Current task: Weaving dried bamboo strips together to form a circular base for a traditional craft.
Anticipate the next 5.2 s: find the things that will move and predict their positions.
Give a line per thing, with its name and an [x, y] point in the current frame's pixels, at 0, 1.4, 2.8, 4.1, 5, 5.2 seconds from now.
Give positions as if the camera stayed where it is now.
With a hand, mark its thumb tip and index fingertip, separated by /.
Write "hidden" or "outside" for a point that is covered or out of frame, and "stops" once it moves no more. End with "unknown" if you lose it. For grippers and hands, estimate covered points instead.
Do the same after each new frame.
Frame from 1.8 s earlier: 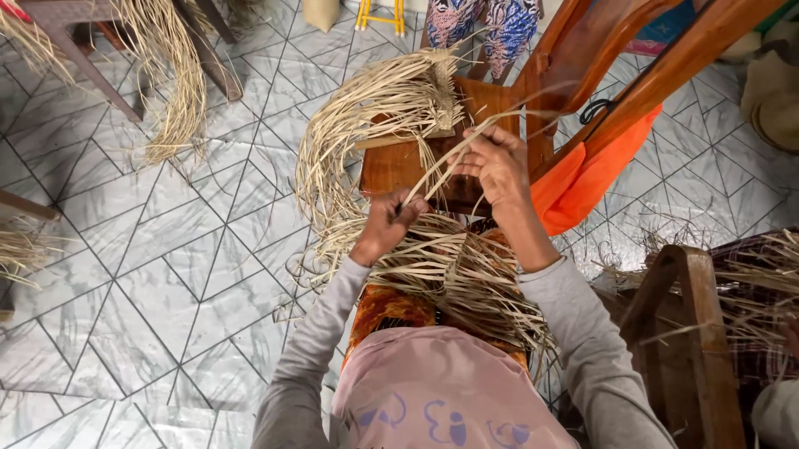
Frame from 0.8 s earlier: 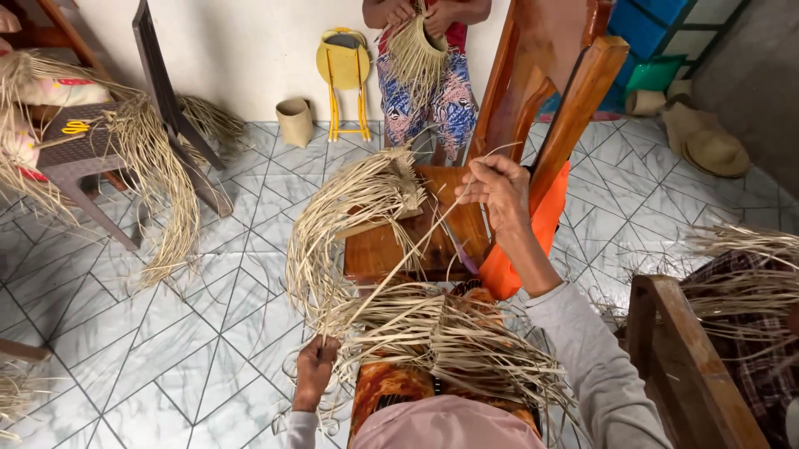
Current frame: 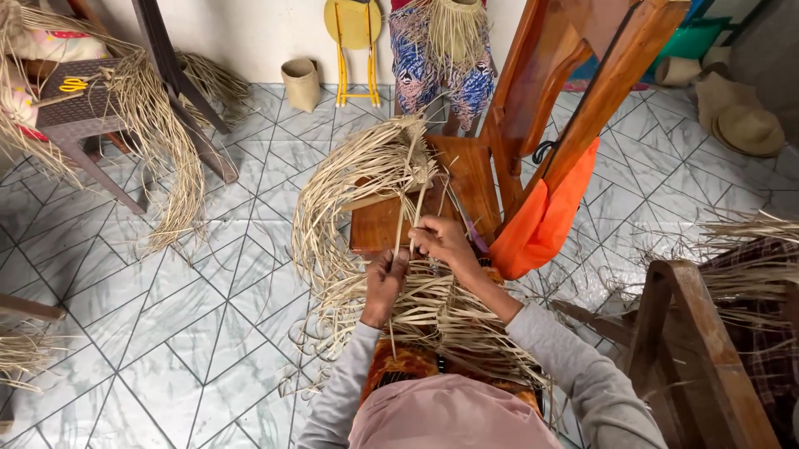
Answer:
bamboo weaving with loose strips on both sides: [437, 318] [437, 318] [433, 308] [413, 316] stops
single dried bamboo strip: [409, 231] [441, 209] [427, 252] [404, 283] [425, 291] [498, 307]
left hand: [402, 251]/[408, 263] [372, 241]/[377, 251] [422, 260]/[428, 249] [367, 230]/[371, 229] [338, 220]/[342, 217] [336, 221]/[340, 228]
right hand: [411, 232]/[413, 239] [431, 227]/[425, 234] [438, 253]/[437, 257] [432, 320]/[433, 330] [501, 360]/[506, 362] [543, 337]/[539, 338]

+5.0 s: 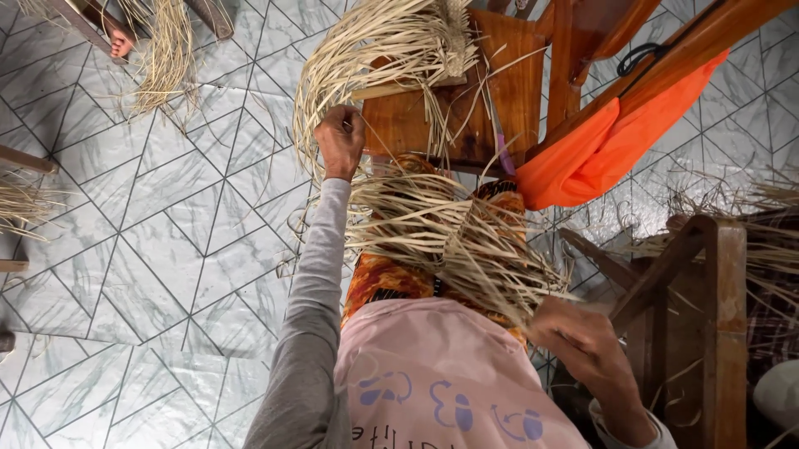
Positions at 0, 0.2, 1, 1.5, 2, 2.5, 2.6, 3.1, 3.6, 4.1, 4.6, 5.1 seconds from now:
woven bamboo piece with long curved fringe: [381, 47] [381, 47] [381, 47] [366, 38] [378, 14] [382, 57] [377, 58] [307, 70] stops
tied bundle of bamboo strips: [436, 122] [436, 122] [408, 120] [406, 124] [393, 121] [362, 89] [358, 85] [325, 24] [312, 70] [398, 193] [400, 206] [393, 207]
single dried bamboo strip: [449, 231] [537, 268] [469, 34] [447, 27] [483, 34] [478, 95] [475, 99] [461, 116] hidden hidden hidden hidden
left hand: [352, 119]/[357, 114] [348, 115]/[353, 124] [419, 117]/[401, 115] [413, 125]/[401, 122] [407, 131]/[408, 134] [378, 107]/[382, 115] [376, 100]/[380, 108] [367, 74]/[373, 68] [366, 86]/[373, 79] [421, 200]/[421, 143] [414, 188]/[425, 210] [417, 197]/[438, 161]
right hand: [532, 337]/[537, 341] [585, 316]/[581, 316] [467, 56]/[472, 65] [428, 77]/[442, 85] [461, 50]/[470, 57] [468, 139]/[475, 141] [465, 140]/[471, 141] [454, 145]/[472, 131] [461, 94]/[452, 77] [426, 141]/[423, 121] [443, 180]/[433, 154] [449, 207]/[442, 193]

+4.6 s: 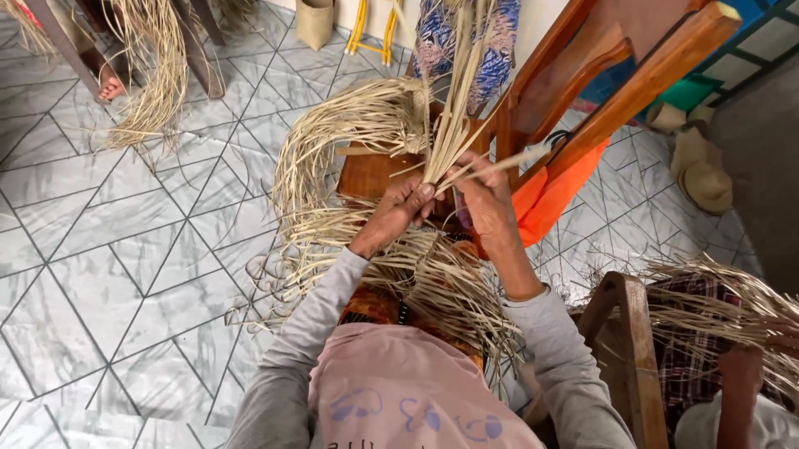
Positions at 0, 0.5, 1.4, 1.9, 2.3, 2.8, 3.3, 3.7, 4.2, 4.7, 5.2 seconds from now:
tied bundle of bamboo strips: [437, 168] [432, 170] [450, 189] [445, 187] [445, 196] [444, 189] [452, 214] [451, 212] [406, 221] [358, 217] [395, 216]
left hand: [428, 183]/[432, 203] [428, 191]/[442, 172] [457, 209]/[462, 201] [448, 192]/[454, 203] [458, 209]/[462, 200] [431, 192]/[448, 198] [446, 222]/[463, 218] [441, 230]/[455, 225] [403, 243]/[406, 244] [354, 228]/[367, 225] [389, 226]/[407, 219]
right hand: [451, 176]/[445, 160] [458, 187]/[454, 178] [456, 185]/[460, 183] [450, 201]/[453, 198] [452, 201]/[452, 196] [451, 201]/[453, 196] [461, 212]/[458, 208] [457, 226]/[457, 216] [414, 235]/[408, 235] [468, 27]/outside [430, 234]/[428, 225]

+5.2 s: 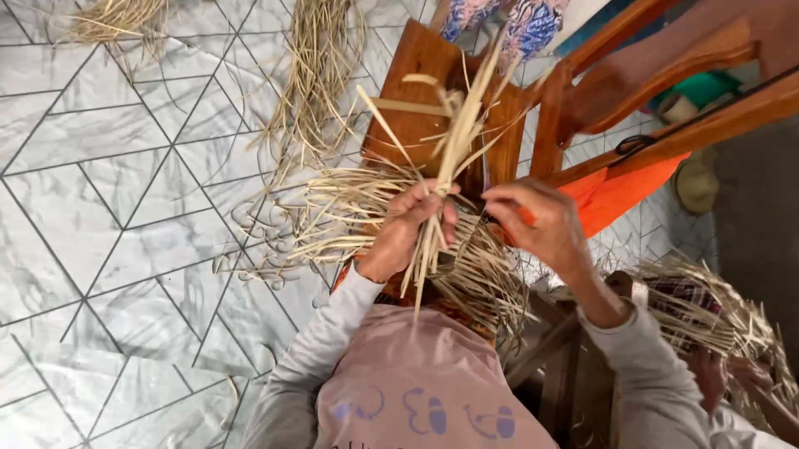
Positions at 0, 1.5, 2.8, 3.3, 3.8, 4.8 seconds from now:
tied bundle of bamboo strips: [443, 181] [481, 177] [440, 171] [410, 172] [429, 158] [446, 176]
single dried bamboo strip: hidden hidden [593, 78] [564, 104] [559, 93] [540, 55]
left hand: [435, 193]/[456, 186] [423, 211]/[424, 229] [405, 211]/[405, 224] [389, 198]/[387, 213] [402, 188]/[406, 199] [417, 208]/[420, 200]
right hand: [486, 208]/[485, 197] [610, 53]/[593, 47] [655, 31]/[656, 32] [766, 56]/[764, 52] unknown

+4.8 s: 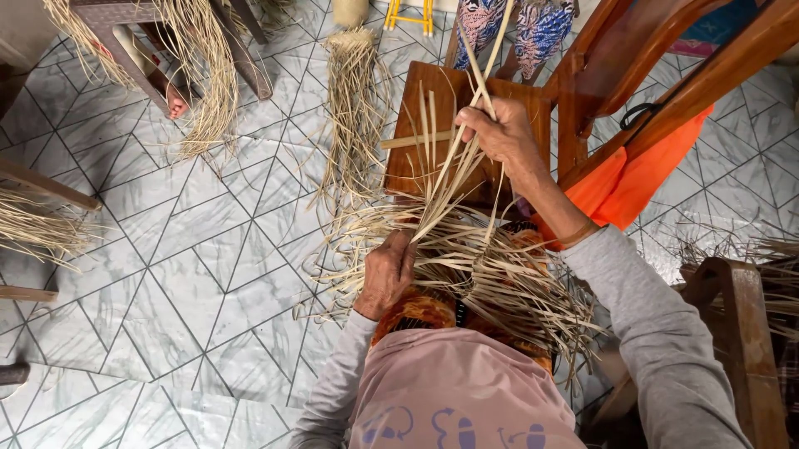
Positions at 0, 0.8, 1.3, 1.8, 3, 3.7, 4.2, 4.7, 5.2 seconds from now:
tied bundle of bamboo strips: [431, 212] [390, 188] [388, 184] [388, 167] [476, 162] stops
single dried bamboo strip: [481, 94] [459, 109] [502, 94] [736, 147] [609, 178] [624, 189] [520, 188] [503, 227] [498, 228]
left hand: [412, 245]/[415, 238] [387, 201]/[395, 206] [384, 198]/[391, 203] [384, 175]/[389, 185] [545, 208]/[547, 212] [459, 251]/[460, 255] [453, 252]/[460, 243] [489, 230]/[493, 222] [488, 233]/[488, 230]
right hand: [465, 111]/[463, 121] [508, 61]/[507, 78] [606, 27]/[598, 54] outside [631, 157]/[628, 182] outside/[792, 123] [568, 218]/[552, 225] [515, 268]/[501, 282] [506, 251]/[503, 244]

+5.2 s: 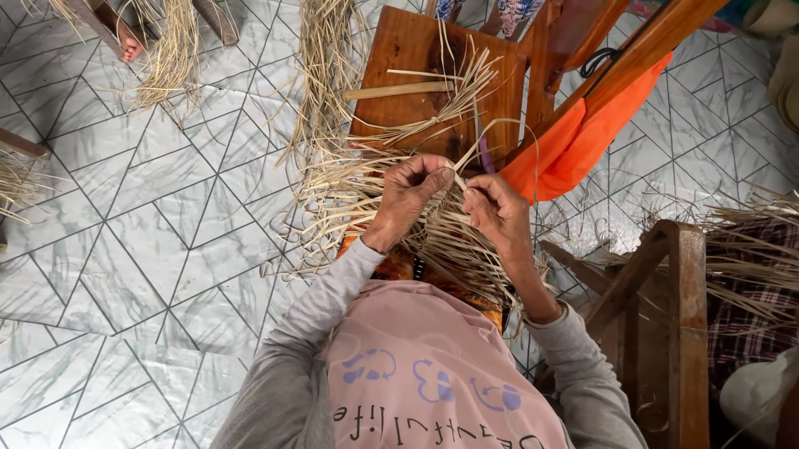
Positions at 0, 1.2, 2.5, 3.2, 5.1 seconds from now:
bamboo weaving with loose strips on both sides: [431, 224] [434, 236] [431, 239] [423, 235] [494, 194]
single dried bamboo strip: [462, 168] [455, 189] [466, 173] [456, 187] hidden
left hand: [452, 172]/[451, 169] [451, 183]/[446, 189] [450, 174]/[441, 177] [442, 187]/[445, 179] unknown
right hand: [469, 192]/[467, 185] [461, 196]/[457, 196] [479, 204]/[486, 186] [448, 222]/[447, 208] unknown

